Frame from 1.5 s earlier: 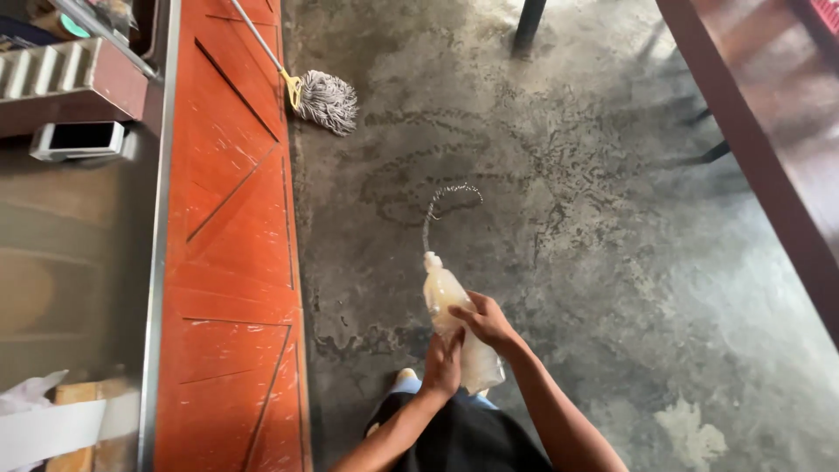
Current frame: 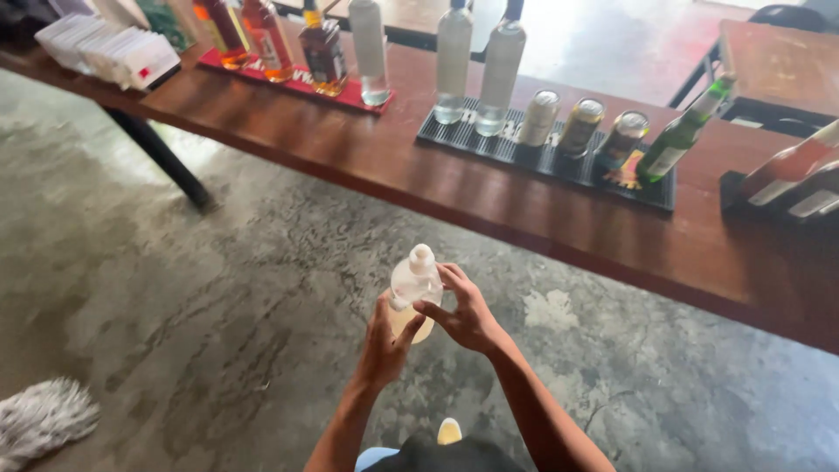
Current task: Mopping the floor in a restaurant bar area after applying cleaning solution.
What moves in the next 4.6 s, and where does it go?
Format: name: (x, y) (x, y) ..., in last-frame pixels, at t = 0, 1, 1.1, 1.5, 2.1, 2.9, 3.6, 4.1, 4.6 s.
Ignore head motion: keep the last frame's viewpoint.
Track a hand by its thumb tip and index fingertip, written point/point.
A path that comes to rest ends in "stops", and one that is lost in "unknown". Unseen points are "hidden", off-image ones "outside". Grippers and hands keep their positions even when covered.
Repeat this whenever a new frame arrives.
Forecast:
clear plastic squeeze bottle of yellowish cleaner: (414, 296) (405, 141) (406, 138) (433, 144) (410, 149) stops
left hand: (422, 314)/(400, 286) (398, 160)/(393, 130) (398, 158)/(396, 131) (413, 173)/(406, 146) (399, 288)/(384, 261) (241, 390)/(203, 383) outside outside outside
right hand: (415, 309)/(420, 270) (405, 152)/(418, 138) (405, 151)/(423, 137) (426, 174)/(453, 160) (426, 285)/(437, 269) (290, 371)/(288, 338) outside outside outside

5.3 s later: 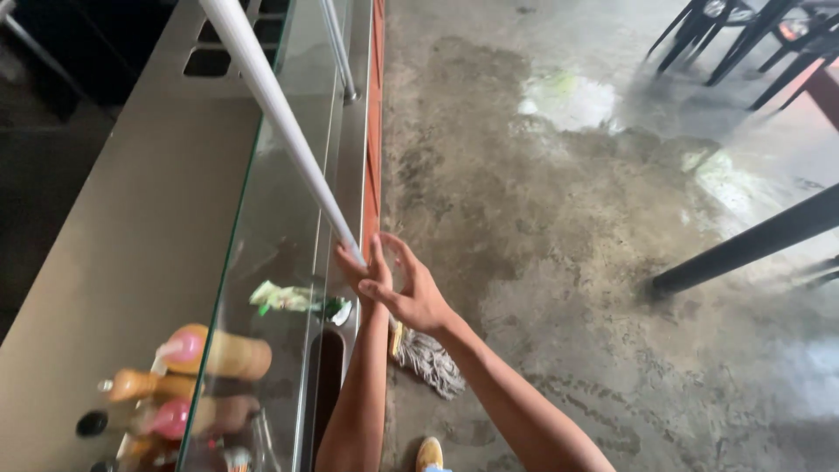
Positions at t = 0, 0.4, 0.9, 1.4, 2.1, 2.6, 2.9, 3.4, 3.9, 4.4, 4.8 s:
string mop with long white handle: (417, 351) (406, 343) outside outside outside hidden hidden outside outside outside outside
left hand: (375, 240)/(339, 241) (460, 290)/(457, 296) outside outside outside outside outside outside outside outside outside
right hand: (366, 287)/(383, 237) (445, 272)/(448, 260) outside outside outside unknown

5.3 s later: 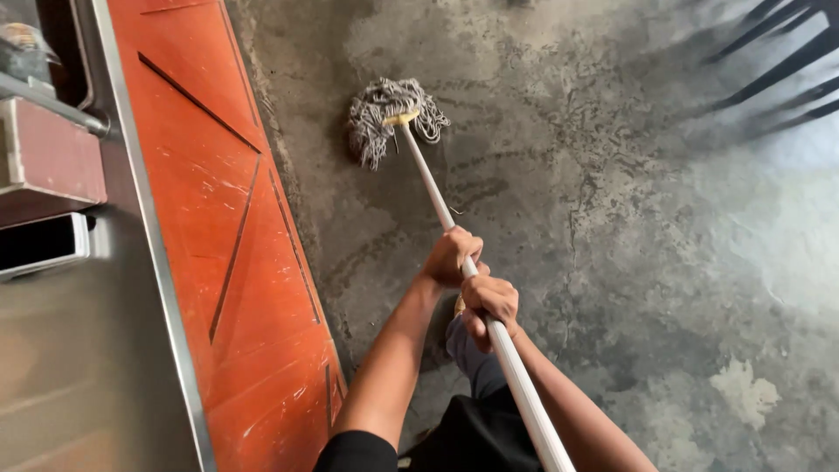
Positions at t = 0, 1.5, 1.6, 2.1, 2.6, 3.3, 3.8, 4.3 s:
string mop with long white handle: (396, 115) outside outside outside outside (408, 39) (421, 27) outside
left hand: (483, 267)/(468, 262) outside outside outside (430, 8)/outside (515, 184)/(493, 176) (503, 190)/(488, 181) (480, 130)/(465, 123)
right hand: (470, 312)/(481, 312) outside outside outside outside (505, 184)/(515, 197) (485, 198)/(497, 206) (463, 113)/(473, 122)

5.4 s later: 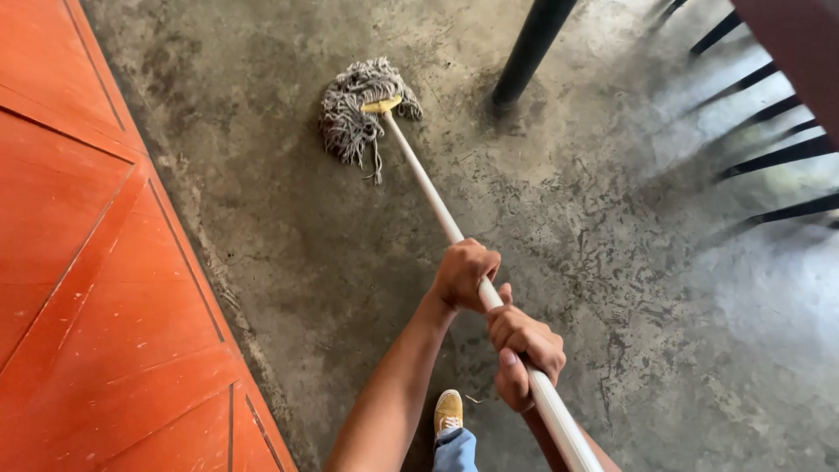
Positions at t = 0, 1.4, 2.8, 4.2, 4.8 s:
string mop with long white handle: (370, 108) (531, 378) (655, 470) (587, 225) outside
left hand: (504, 283)/(481, 278) outside outside (662, 346)/(627, 340) outside
right hand: (505, 350)/(511, 357) outside outside (729, 459)/(752, 454) outside

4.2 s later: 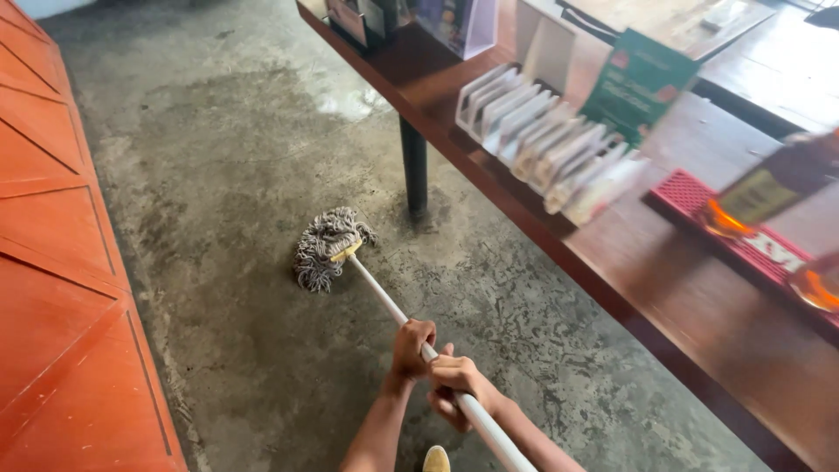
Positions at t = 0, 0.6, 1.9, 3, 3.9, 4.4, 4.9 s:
string mop with long white handle: (334, 248) outside (374, 228) (455, 348) (454, 354) outside outside
left hand: (451, 345)/(425, 344) outside (480, 325)/(457, 320) (573, 444)/(544, 434) outside outside outside
right hand: (436, 395)/(452, 389) outside (482, 374)/(497, 375) outside outside outside unknown

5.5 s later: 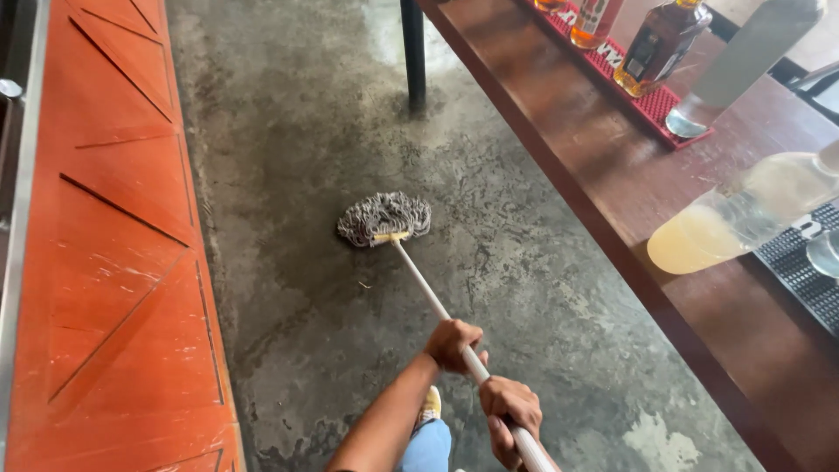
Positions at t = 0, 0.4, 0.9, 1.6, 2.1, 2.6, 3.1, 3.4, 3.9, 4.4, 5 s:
string mop with long white handle: (385, 223) (374, 172) (382, 172) (454, 421) (446, 359) (412, 326) (376, 243) (366, 204) (379, 248) outside (330, 387)
left hand: (485, 354)/(468, 348) (451, 297)/(433, 291) (466, 298)/(447, 291) outside outside (542, 471)/(519, 464) (490, 369)/(469, 365) (462, 322)/(445, 317) (481, 372)/(462, 363) outside outside
right hand: (493, 416)/(507, 418) (435, 328)/(447, 326) (457, 334)/(474, 333) outside outside outside (480, 449)/(496, 451) (439, 365)/(453, 365) (463, 464)/(490, 457) outside outside

